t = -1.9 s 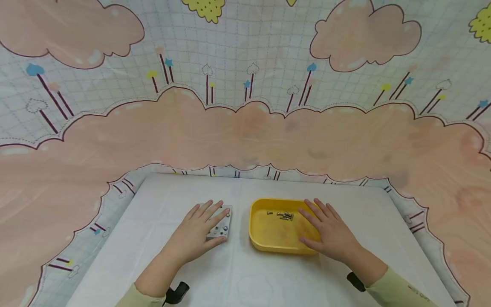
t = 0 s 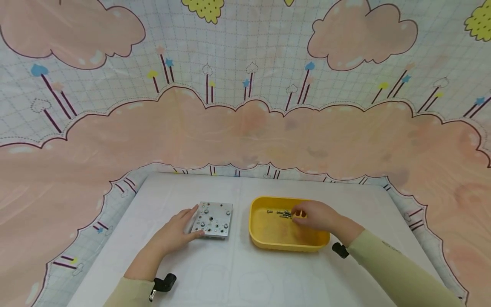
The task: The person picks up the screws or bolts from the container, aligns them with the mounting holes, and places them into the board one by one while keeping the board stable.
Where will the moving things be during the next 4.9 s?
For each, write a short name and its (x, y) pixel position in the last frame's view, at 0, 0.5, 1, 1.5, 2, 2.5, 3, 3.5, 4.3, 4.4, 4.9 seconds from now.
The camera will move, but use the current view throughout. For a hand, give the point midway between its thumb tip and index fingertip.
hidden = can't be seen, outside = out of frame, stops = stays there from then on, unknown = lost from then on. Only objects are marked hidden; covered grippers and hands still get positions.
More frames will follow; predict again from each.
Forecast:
small metal screw: hidden hidden hidden hidden hidden hidden hidden (278, 205) (252, 202) (247, 201) (228, 200)
right hand: (287, 219) (282, 219) (282, 219) (281, 220) (281, 220) (280, 221) (277, 215) (273, 203) (246, 199) (241, 199) (222, 196)

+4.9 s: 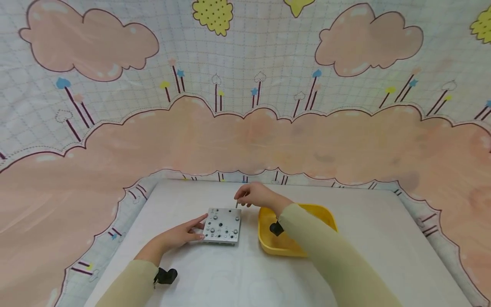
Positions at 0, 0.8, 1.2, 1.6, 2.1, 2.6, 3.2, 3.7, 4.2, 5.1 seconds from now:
small metal screw: (236, 205) (218, 208) stops
right hand: (231, 201) (214, 203) (212, 206) (211, 209) (213, 206) (218, 201) (248, 203) (280, 209) (291, 218) (295, 225)

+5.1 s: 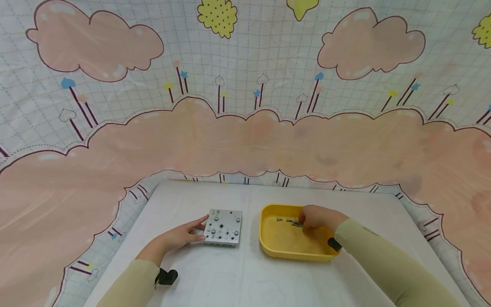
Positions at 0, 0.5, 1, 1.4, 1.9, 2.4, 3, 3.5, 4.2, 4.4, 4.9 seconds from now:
small metal screw: hidden hidden hidden hidden hidden hidden (277, 213) (257, 208) (235, 208) stops
right hand: (296, 227) (288, 228) (287, 229) (288, 231) (289, 230) (283, 228) (272, 214) (253, 207) (230, 207) stops

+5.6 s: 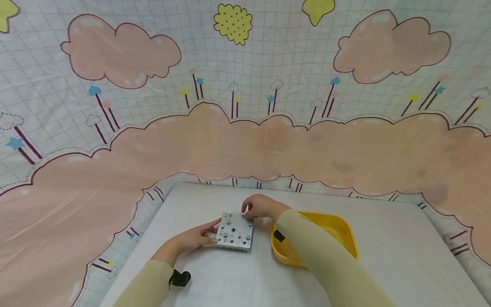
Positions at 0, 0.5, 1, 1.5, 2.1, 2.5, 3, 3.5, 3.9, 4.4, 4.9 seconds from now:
small metal screw: hidden hidden hidden hidden hidden hidden hidden hidden (303, 229) (299, 226) (292, 221)
right hand: (239, 215) (241, 212) (254, 212) (287, 220) (300, 228) (300, 230) (304, 232) (304, 234) (300, 232) (293, 227) (288, 221)

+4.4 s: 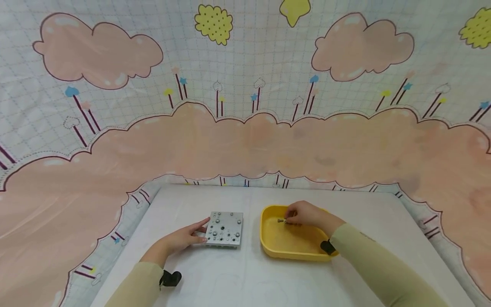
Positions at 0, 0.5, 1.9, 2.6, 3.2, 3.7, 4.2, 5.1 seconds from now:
small metal screw: (285, 221) (279, 216) (238, 209) (220, 211) (216, 212) stops
right hand: (281, 222) (275, 216) (231, 208) (215, 210) (211, 211) (209, 213) stops

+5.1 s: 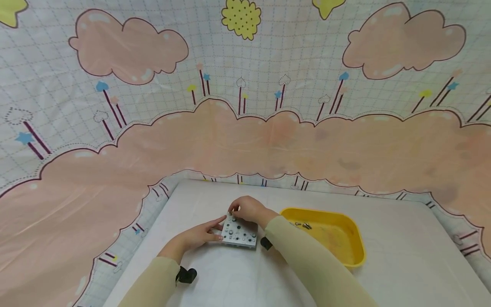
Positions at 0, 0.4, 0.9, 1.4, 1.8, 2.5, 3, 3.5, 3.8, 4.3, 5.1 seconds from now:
right hand: (226, 213) (226, 214) (226, 214) (229, 211) (238, 207) (268, 214) (296, 220) (302, 224) (303, 227) (304, 229) (309, 232)

